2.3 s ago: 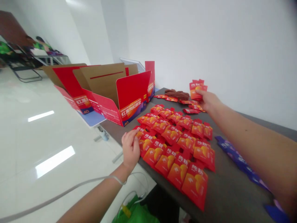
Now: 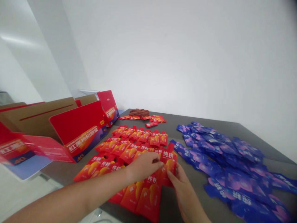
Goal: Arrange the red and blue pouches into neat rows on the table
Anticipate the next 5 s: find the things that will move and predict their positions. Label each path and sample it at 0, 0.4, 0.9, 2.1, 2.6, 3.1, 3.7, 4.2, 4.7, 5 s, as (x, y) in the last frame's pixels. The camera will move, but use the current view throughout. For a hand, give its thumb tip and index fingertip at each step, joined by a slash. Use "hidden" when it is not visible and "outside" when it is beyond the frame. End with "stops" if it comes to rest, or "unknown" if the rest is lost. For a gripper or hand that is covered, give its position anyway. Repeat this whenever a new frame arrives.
red pouch: (168, 165) (156, 158) stops
left hand: (163, 162)/(158, 167) (152, 153)/(148, 157) (143, 136)/(142, 137) (51, 186)/(57, 179) (115, 132)/(115, 124) (114, 133)/(114, 126) (117, 130)/(118, 124) (118, 130)/(119, 122) (123, 129)/(123, 122) (124, 129)/(124, 121)
right hand: (168, 170)/(168, 159) (171, 166)/(172, 161) (171, 165)/(170, 161) (169, 166)/(170, 162) (168, 137)/(172, 132) (166, 126)/(169, 119) (158, 122)/(161, 118) (151, 122)/(157, 117) (157, 125)/(161, 122) (160, 129)/(160, 125)

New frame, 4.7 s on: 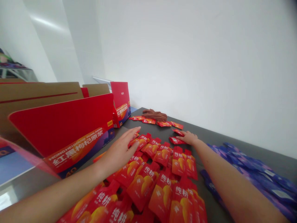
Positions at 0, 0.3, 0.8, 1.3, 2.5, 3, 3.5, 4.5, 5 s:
red pouch: hidden hidden (179, 131) (196, 138) outside outside outside hidden hidden
red pouch: hidden hidden (180, 133) (197, 149) outside outside outside hidden outside
red pouch: hidden hidden (182, 133) (201, 151) outside outside outside outside outside
left hand: (139, 142)/(140, 129) (141, 142)/(141, 129) (138, 146)/(139, 130) (156, 155)/(157, 140) outside/(45, 209) outside/(66, 215) outside outside outside
right hand: (177, 136)/(181, 132) (180, 142)/(180, 137) (182, 138)/(186, 136) (196, 150)/(189, 147) outside outside unknown

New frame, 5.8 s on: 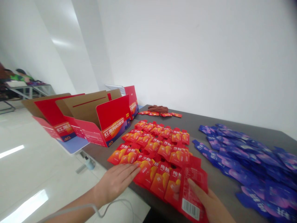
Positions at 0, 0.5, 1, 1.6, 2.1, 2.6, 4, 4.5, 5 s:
red pouch: (143, 168) (140, 161) (139, 161) stops
red pouch: (193, 192) (192, 191) (169, 183) (161, 175) (158, 172) (153, 171) stops
left hand: (129, 178)/(142, 171) (134, 179)/(141, 173) (158, 193)/(153, 198) (158, 178)/(153, 182) (143, 152)/(141, 158) (145, 176)/(153, 170) outside outside (141, 126)/(141, 118)
right hand: (188, 178)/(179, 184) (189, 177)/(179, 184) (174, 170)/(162, 171) (167, 169)/(165, 165) (169, 190)/(167, 175) (148, 201)/(151, 174) unknown

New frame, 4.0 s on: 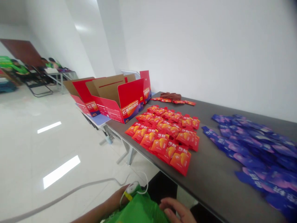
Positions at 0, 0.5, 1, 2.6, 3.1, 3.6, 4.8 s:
red pouch: (166, 100) (166, 100) (166, 100) (167, 102) (172, 105) (173, 105) (171, 83)
red pouch: (179, 102) (179, 102) (179, 102) (178, 101) (184, 109) (183, 109) (194, 99)
red pouch: (189, 103) (189, 103) (189, 103) (190, 102) (195, 106) (189, 107) (196, 101)
left hand: (135, 195)/(139, 188) (130, 177)/(131, 177) (154, 106)/(154, 100) (163, 105)/(163, 102) (168, 108)/(168, 103) (167, 104)/(169, 104) (163, 89)/(165, 84)

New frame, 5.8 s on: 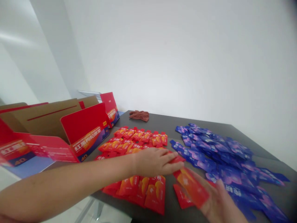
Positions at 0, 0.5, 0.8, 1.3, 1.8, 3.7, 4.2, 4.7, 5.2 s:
red pouch: (176, 161) (173, 176) (168, 158) (176, 157) (169, 161) (136, 145) (126, 149) stops
red pouch: (184, 196) (184, 196) (184, 196) (184, 196) (184, 196) (184, 196) (184, 196) (188, 201) (180, 192)
left hand: (168, 169)/(180, 165) (167, 180)/(176, 176) (150, 146)/(158, 142) (142, 158)/(149, 152) (156, 147)/(153, 154) (133, 148)/(126, 153) (122, 148)/(117, 150) (120, 151)/(118, 155) (127, 162)/(125, 172)
right hand: (208, 180)/(186, 173) (174, 164)/(166, 164) (172, 158)/(166, 154) (179, 157)/(173, 154) (172, 161)/(169, 157) (142, 134)/(145, 131) (162, 148)/(165, 144) (197, 217)/(194, 196) (198, 198)/(184, 182)

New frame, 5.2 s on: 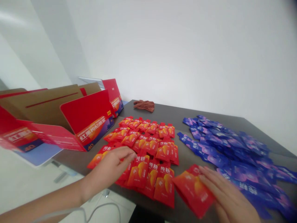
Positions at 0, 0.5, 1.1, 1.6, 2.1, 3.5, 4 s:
red pouch: (194, 189) (113, 159) (109, 162) (108, 160) (108, 160) hidden hidden
red pouch: (217, 183) (217, 183) (206, 176) (208, 180) (138, 173) (116, 158) (129, 165)
left hand: (136, 155)/(133, 164) (108, 159)/(108, 168) (101, 160)/(98, 167) (98, 158)/(96, 162) (127, 161)/(132, 160) (115, 146)/(120, 150) (129, 154)/(127, 162)
right hand: (213, 195)/(197, 179) (161, 184)/(154, 177) (199, 192)/(194, 180) (216, 197)/(208, 184) (149, 169)/(146, 158) (109, 209)/(123, 180) (127, 199)/(133, 175)

